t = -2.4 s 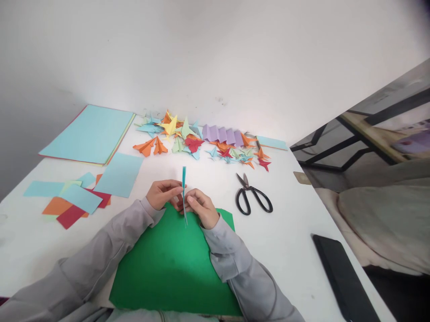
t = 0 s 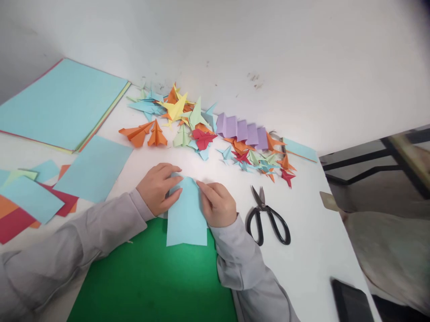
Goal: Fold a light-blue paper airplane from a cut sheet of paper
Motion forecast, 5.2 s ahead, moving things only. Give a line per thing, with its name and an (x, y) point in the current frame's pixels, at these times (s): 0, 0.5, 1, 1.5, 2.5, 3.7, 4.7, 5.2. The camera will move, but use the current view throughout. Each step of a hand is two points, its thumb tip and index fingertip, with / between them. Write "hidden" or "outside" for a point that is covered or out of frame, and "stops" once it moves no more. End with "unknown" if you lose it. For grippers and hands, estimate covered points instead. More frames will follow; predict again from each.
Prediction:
right hand: (206, 191)/(196, 181) (200, 194)/(191, 185) (199, 195)/(190, 189) (196, 200)/(185, 193) stops

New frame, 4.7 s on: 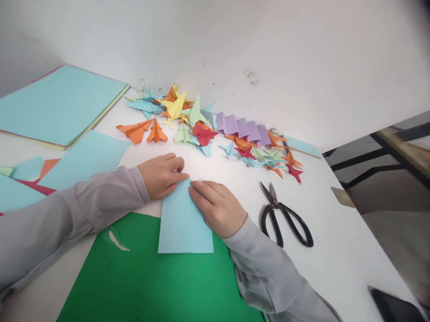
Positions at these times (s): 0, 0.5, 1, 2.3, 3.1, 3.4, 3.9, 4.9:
left hand: (178, 181)/(189, 178) (178, 180)/(185, 176) (179, 180)/(190, 178) (178, 180)/(187, 174) (174, 192)/(188, 189) (175, 195)/(188, 187) (170, 208)/(188, 197) (173, 206)/(188, 195)

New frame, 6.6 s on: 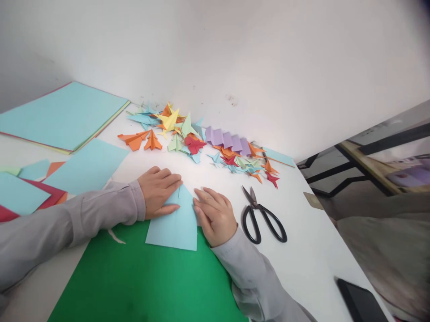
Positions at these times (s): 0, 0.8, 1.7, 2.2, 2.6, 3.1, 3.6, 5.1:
left hand: (178, 205)/(183, 184) (171, 188)/(167, 176) (174, 203)/(183, 195) (174, 205)/(182, 199) stops
right hand: (198, 206)/(191, 202) (184, 196)/(181, 192) (186, 195)/(181, 189) (186, 196)/(181, 188) (186, 197)/(182, 189) (186, 197)/(181, 189) (186, 199)/(181, 189) (186, 189)/(181, 182)

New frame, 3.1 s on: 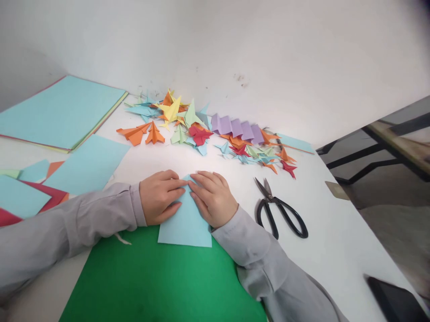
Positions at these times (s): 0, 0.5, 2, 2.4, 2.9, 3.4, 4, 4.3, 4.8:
right hand: (193, 193)/(187, 184) (193, 195)/(187, 184) (192, 185)/(186, 176) (193, 185)/(185, 177) (193, 185)/(186, 176) (192, 185)/(189, 169) (192, 184)/(186, 172) stops

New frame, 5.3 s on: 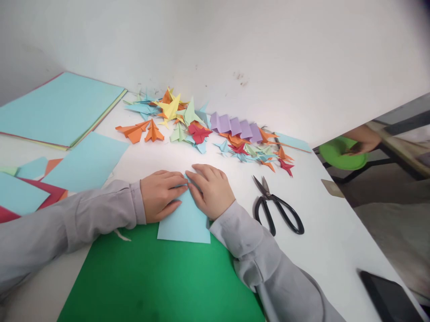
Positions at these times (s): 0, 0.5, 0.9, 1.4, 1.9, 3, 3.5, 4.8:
light-blue creased paper sheet: (184, 210) (184, 210) (184, 211) (184, 210) (185, 215) (186, 223) (176, 234) (164, 237)
left hand: (181, 202)/(190, 189) (181, 201)/(189, 189) (176, 206)/(183, 197) (165, 193)/(168, 194) (186, 191)/(180, 186) (185, 185)/(181, 191) (196, 192)/(190, 195) (192, 201)/(186, 202)
right hand: (190, 184)/(185, 174) (190, 184)/(182, 173) (190, 184)/(183, 173) (189, 182)/(182, 173) (191, 177)/(189, 170) (205, 180)/(211, 185) (196, 189)/(203, 191) (199, 190)/(197, 196)

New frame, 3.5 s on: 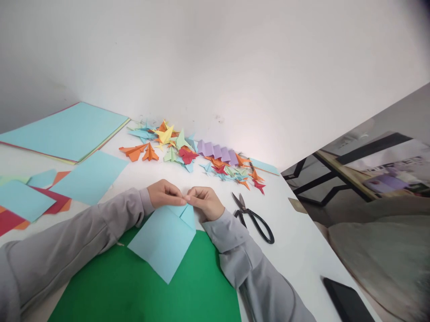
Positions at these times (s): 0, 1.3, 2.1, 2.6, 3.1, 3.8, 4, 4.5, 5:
light-blue creased paper sheet: (166, 238) (156, 240) (169, 243) (175, 229) (172, 241) (177, 229) (184, 234) stops
left hand: (185, 202)/(180, 205) (181, 209)/(176, 210) (186, 199)/(179, 204) (183, 186)/(174, 191) (183, 200)/(179, 202) (175, 189)/(172, 189) (181, 194)/(177, 196) (185, 184)/(182, 195) (181, 197)/(178, 198)
right hand: (185, 199)/(190, 202) (187, 199)/(185, 206) (179, 207)/(188, 211) (186, 199)/(192, 209) (181, 202)/(184, 208) (197, 203)/(200, 211) (192, 193)/(191, 200) (185, 201)/(189, 208) (184, 200)/(185, 204)

